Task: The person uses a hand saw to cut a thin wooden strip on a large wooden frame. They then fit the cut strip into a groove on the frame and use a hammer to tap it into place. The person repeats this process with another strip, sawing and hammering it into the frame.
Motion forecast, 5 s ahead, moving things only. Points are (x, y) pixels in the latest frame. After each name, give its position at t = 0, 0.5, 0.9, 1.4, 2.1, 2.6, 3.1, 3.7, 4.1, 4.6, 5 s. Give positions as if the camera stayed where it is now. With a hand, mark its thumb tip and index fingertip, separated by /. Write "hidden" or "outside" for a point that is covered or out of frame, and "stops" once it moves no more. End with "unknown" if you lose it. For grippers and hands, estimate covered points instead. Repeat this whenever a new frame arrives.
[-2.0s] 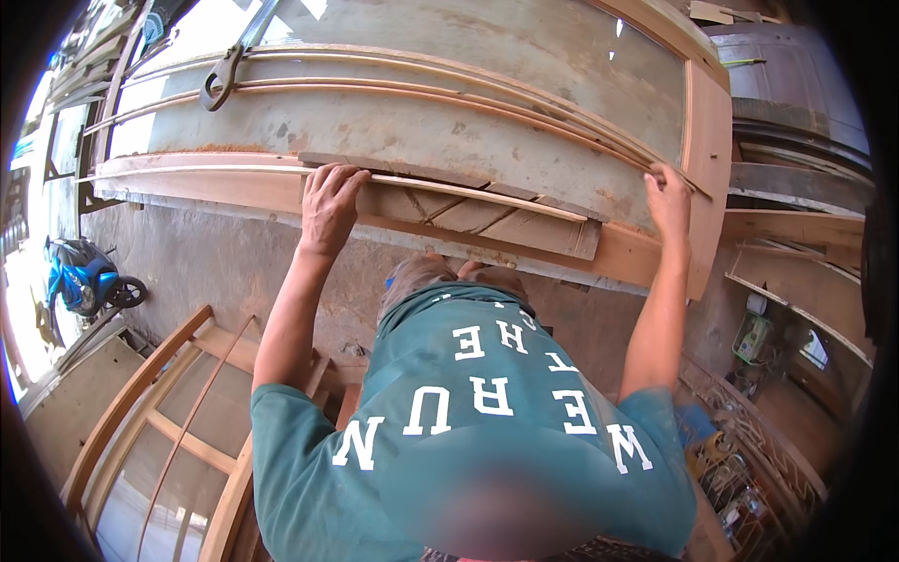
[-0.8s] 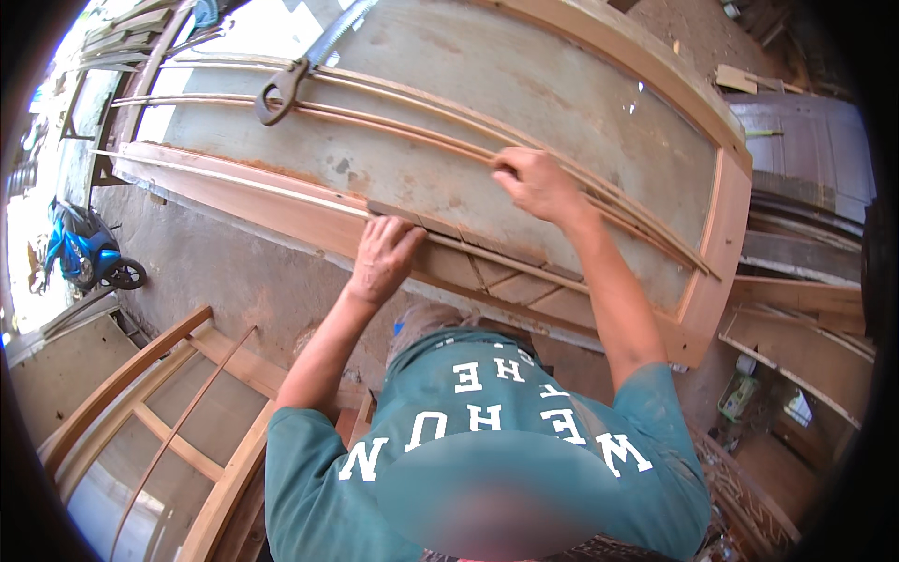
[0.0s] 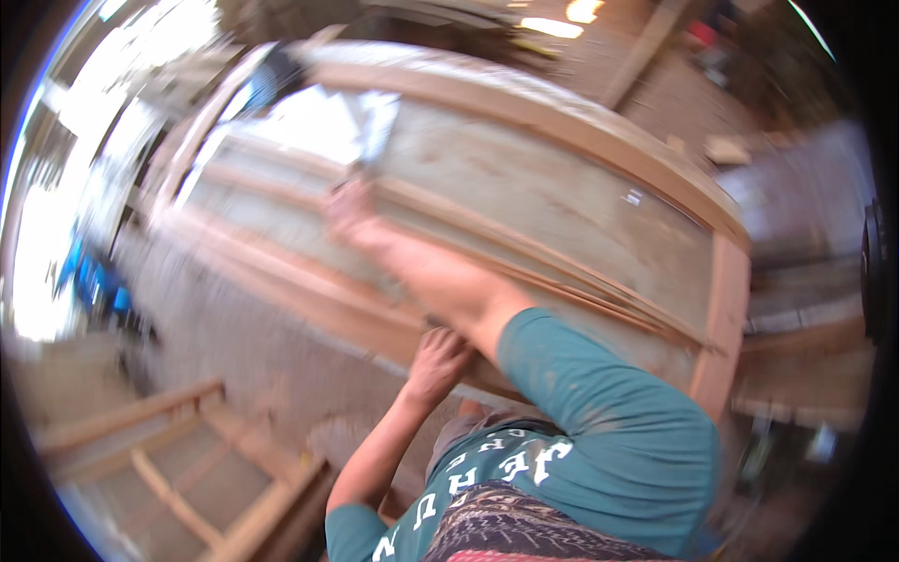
hand saw with wooden handle: (362, 166) (552, 172) (621, 365) (562, 394) (549, 403) (545, 416) stops
long pale wooden strip: (379, 292) (399, 311) (398, 310) (402, 312) stops
left hand: (465, 362)/(473, 346) (450, 339)/(462, 336) (458, 328)/(462, 329) (464, 335)/(468, 334) (462, 336)/(466, 334) (461, 331)/(464, 333) (460, 331)/(464, 332) (476, 332)/(477, 317) stops
right hand: (332, 202)/(341, 179) (569, 221)/(571, 218) (634, 424)/(634, 426) (575, 446)/(579, 448) (559, 453)/(563, 453) (554, 461)/(558, 464) (549, 462)/(553, 464) (547, 459)/(550, 465) (555, 453)/(557, 462) stops

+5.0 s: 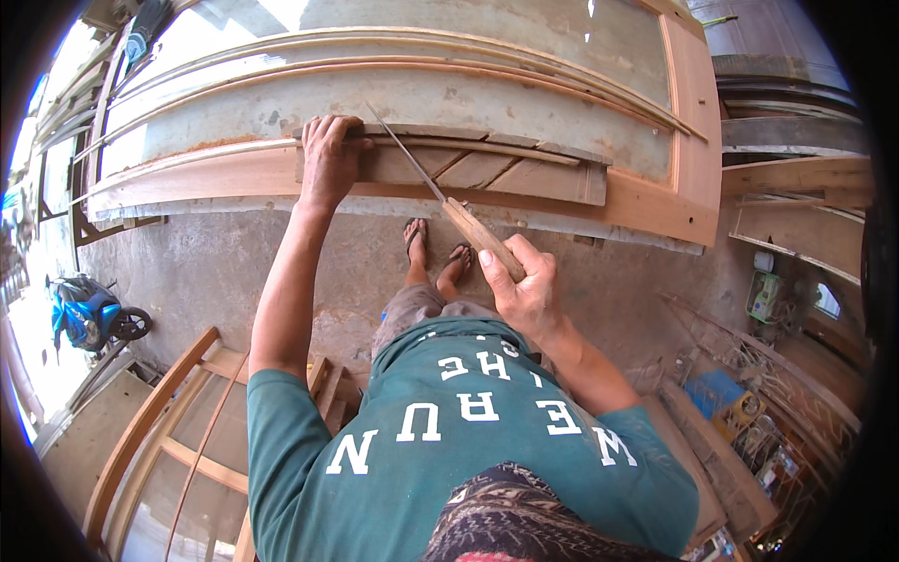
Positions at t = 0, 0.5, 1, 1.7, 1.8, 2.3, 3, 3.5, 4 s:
hand saw with wooden handle: (445, 201) (445, 196) (432, 181) (434, 186) (432, 179) (443, 190) (455, 204) (434, 176) (440, 188)
right hand: (483, 255)/(493, 269) (483, 245)/(493, 261) (460, 234)/(474, 246) (471, 229)/(487, 245) (469, 222)/(486, 239) (481, 230)/(492, 246) (489, 248)/(498, 258) (472, 222)/(485, 233) (477, 234)/(490, 247)

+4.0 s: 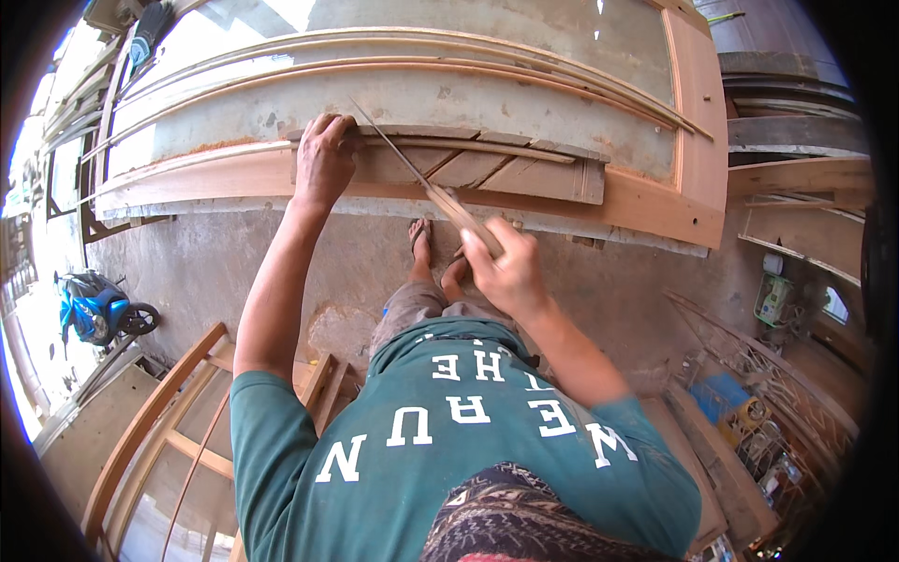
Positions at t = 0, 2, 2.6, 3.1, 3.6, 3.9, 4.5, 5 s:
hand saw with wooden handle: (430, 188) (592, 83) (648, 50) (745, 131) (749, 170) (726, 122) (712, 110) (387, 36)
long pale wooden strip: (281, 145) (216, 151) (258, 107) (368, 14) stops
left hand: (351, 141)/(354, 123) (242, 161)/(249, 143) (271, 87)/(288, 60) (515, 25)/outside (404, 158)/(411, 138) (410, 173)/(423, 165) (249, 81)/(239, 65) (268, 148)/(263, 138)
right hand: (467, 235)/(481, 248) (636, 147)/(621, 175) (701, 120)/(684, 152) (768, 211)/(745, 217) (761, 238)/(740, 237) (751, 186)/(733, 190) (737, 177)/(716, 176) (417, 65)/(416, 51)

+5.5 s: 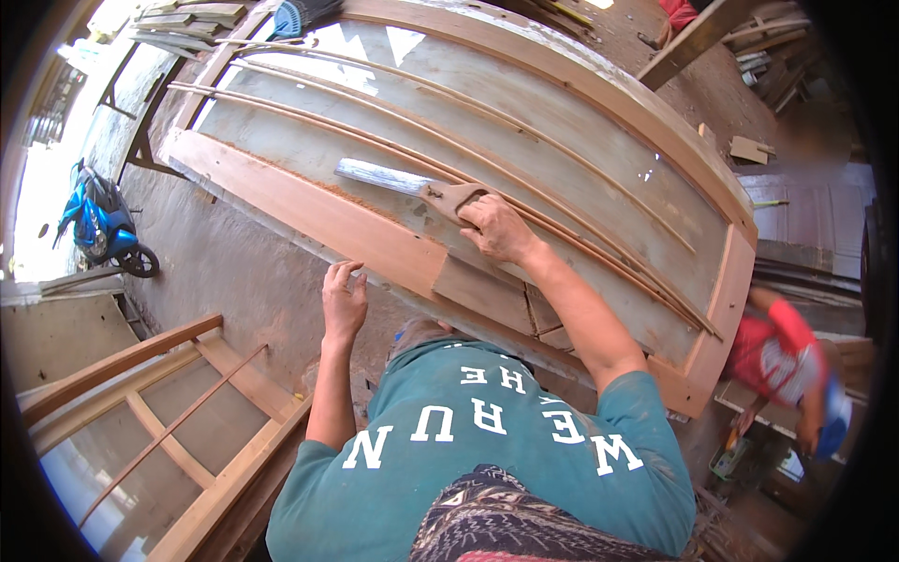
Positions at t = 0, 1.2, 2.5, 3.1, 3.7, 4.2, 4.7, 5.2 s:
long reddish wooden strip: (414, 160) (414, 160) (473, 178) (541, 196) (572, 253) (553, 284) (539, 278) (490, 257)
long reddish wooden strip: (417, 155) (417, 155) (474, 176) (537, 198) (579, 245) (445, 183) stops
long pale wooden strip: (464, 146) (464, 146) (464, 146) (464, 146) (464, 146) (583, 216) (581, 157) (535, 138)
left hand: (362, 276)/(358, 264) (403, 200)/(400, 192) (416, 165)/(402, 139) (466, 172)/(487, 171) (427, 174)/(430, 167) (390, 207)/(395, 199) (397, 214)/(399, 209) (392, 229)/(397, 221)
right hand: (465, 233)/(464, 221) (529, 213)/(532, 209) (636, 273)/(632, 262) (709, 310)/(711, 303) (660, 322)/(657, 309) (633, 258)/(633, 247) (586, 180)/(599, 161) (609, 192)/(608, 184)

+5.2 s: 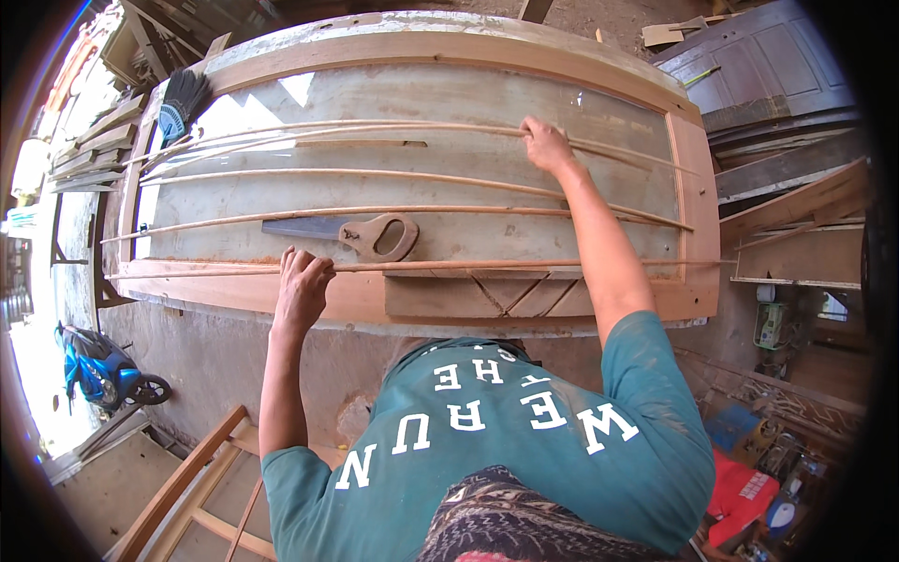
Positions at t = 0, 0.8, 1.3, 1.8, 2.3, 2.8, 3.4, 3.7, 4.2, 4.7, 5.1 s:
long reddish wooden strip: (414, 266) (385, 271) (384, 266) (384, 269) (387, 268) (387, 264) (388, 266) (388, 264) (386, 264) stops
long pale wooden strip: (421, 125) (360, 113) (360, 113) (369, 109) (363, 132) (362, 134) (348, 125) (355, 130) (368, 140) (358, 131) (477, 135)
long pale wooden strip: (407, 174) (365, 170) (352, 149) (350, 137) (350, 137) (348, 145) (335, 137) (347, 144) (365, 150) (356, 139) (476, 146)
left hand: (329, 273)/(329, 265) (342, 277)/(341, 272) (347, 272)/(346, 265) (347, 275)/(346, 269) (350, 274)/(349, 267) (352, 271)/(351, 263) (351, 271)/(350, 265) (350, 270)/(349, 264) (348, 269)/(347, 262) (346, 268)/(345, 262) (340, 268)/(339, 262)
right hand: (525, 139)/(521, 132) (499, 184)/(500, 174) (506, 154)/(500, 146) (506, 128)/(499, 110) (515, 137)/(508, 128) (487, 141)/(485, 130) (486, 141)/(484, 131) (517, 145)/(515, 136) (524, 155)/(520, 141) (481, 146)/(482, 129) (480, 198)/(481, 181)

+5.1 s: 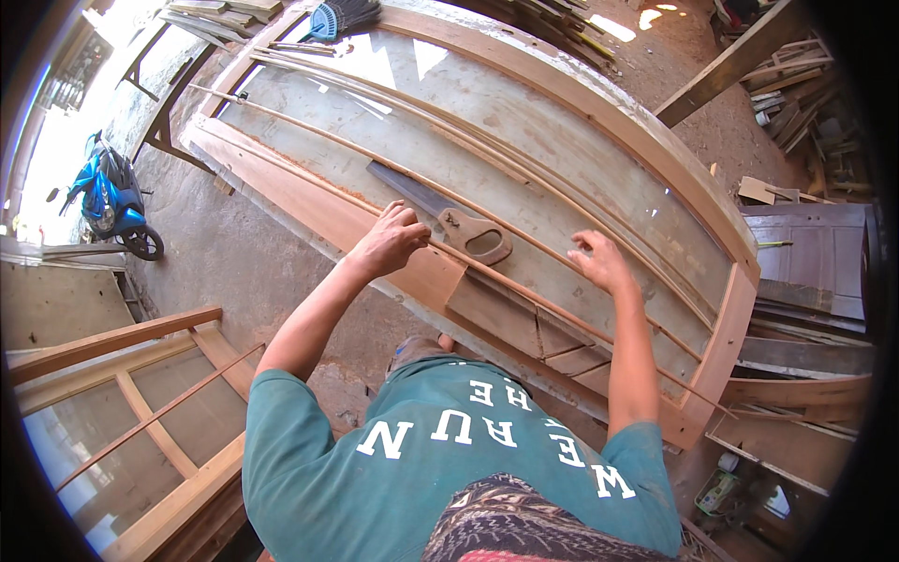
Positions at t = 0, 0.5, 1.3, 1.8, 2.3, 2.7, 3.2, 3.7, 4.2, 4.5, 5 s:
long reddish wooden strip: (464, 260) (491, 271) (469, 272) (484, 292) (471, 293) (480, 289) (483, 207) (476, 204) (478, 204) (506, 227) (506, 227)
left hand: (422, 242)/(425, 237) (359, 208)/(362, 203) (366, 222)/(372, 218) (329, 208)/(335, 201) (310, 199)/(309, 179) (306, 177)/(303, 178) (356, 132)/(345, 128) (390, 169)/(403, 162) (391, 164)/(401, 157) (413, 147)/(416, 135) (419, 109)/(414, 112)
right hand: (570, 254)/(576, 241) (568, 312)/(571, 308) (567, 312)/(573, 303) (667, 401)/(670, 398) (655, 396)/(656, 395) (669, 396)/(668, 395) (698, 352)/(697, 349) (641, 318)/(645, 307) (644, 319)/(651, 309) (638, 366)/(646, 360) (606, 411)/(610, 408)

